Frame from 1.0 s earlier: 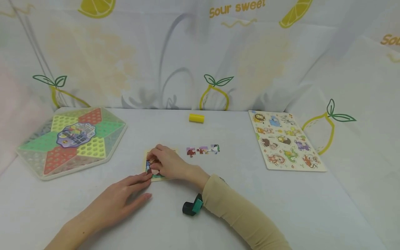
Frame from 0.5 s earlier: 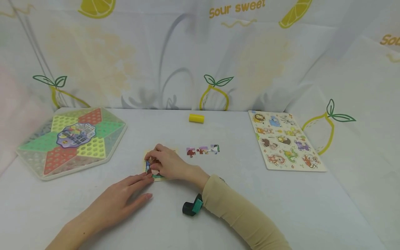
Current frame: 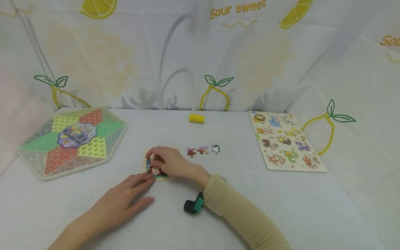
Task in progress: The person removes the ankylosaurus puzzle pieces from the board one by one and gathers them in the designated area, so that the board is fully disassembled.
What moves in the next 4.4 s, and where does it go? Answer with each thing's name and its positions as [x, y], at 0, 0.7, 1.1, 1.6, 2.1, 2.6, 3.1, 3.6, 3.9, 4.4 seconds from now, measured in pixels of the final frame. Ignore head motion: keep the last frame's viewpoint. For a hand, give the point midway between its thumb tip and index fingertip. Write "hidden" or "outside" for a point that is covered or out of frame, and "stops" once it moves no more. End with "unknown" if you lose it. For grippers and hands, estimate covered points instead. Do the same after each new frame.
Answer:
blue and brown edge puzzle piece: [150, 163] [151, 161] [152, 161] [187, 156] [191, 162] stops
right hand: [145, 162] [147, 160] [148, 159] [182, 156] [187, 161] [188, 161] [188, 161] [188, 162] [188, 162] [189, 148]

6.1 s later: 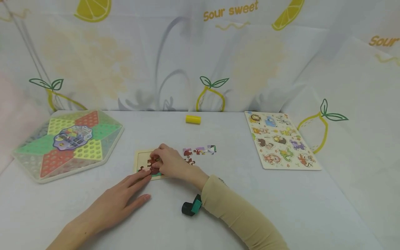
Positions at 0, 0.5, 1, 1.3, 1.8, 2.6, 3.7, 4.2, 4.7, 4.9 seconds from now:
brown center puzzle piece: [152, 163] [152, 163] [152, 163] [152, 163] [152, 163] [151, 161] [152, 162] [152, 161] [166, 157] [184, 155]
right hand: [148, 161] [148, 162] [148, 162] [148, 162] [148, 161] [146, 161] [146, 161] [147, 160] [161, 153] [178, 149]

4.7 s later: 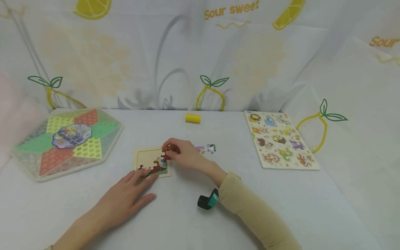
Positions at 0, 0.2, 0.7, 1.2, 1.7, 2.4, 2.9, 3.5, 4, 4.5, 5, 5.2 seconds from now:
brown center puzzle piece: [166, 156] [184, 154] [205, 158] [204, 161] stops
right hand: [161, 152] [178, 149] [201, 154] [199, 157] [198, 158] [200, 161] [199, 162] [200, 162] [200, 162] [196, 152] [153, 159] [153, 162]

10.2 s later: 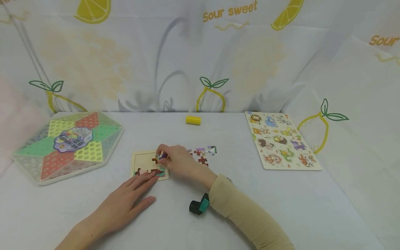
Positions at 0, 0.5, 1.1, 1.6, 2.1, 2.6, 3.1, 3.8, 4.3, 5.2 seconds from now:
blue and purple edge puzzle piece: [160, 158] [202, 145] [217, 160] stops
right hand: [154, 158] [196, 144] [215, 158] [215, 159] [214, 159] [216, 162] [216, 161] [215, 162] [190, 156] [141, 170]

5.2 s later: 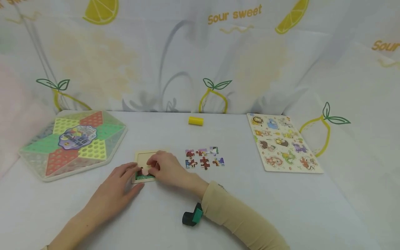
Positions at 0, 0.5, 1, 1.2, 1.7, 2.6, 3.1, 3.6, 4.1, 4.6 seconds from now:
green and brown corner puzzle piece: [140, 175] [140, 175] [140, 175] [140, 175] [140, 174] [140, 173] [142, 173] [147, 172] [193, 161] [193, 173]
right hand: [144, 169] [137, 174] [137, 173] [137, 173] [137, 173] [138, 170] [139, 169] [143, 168] [189, 158] [190, 170]

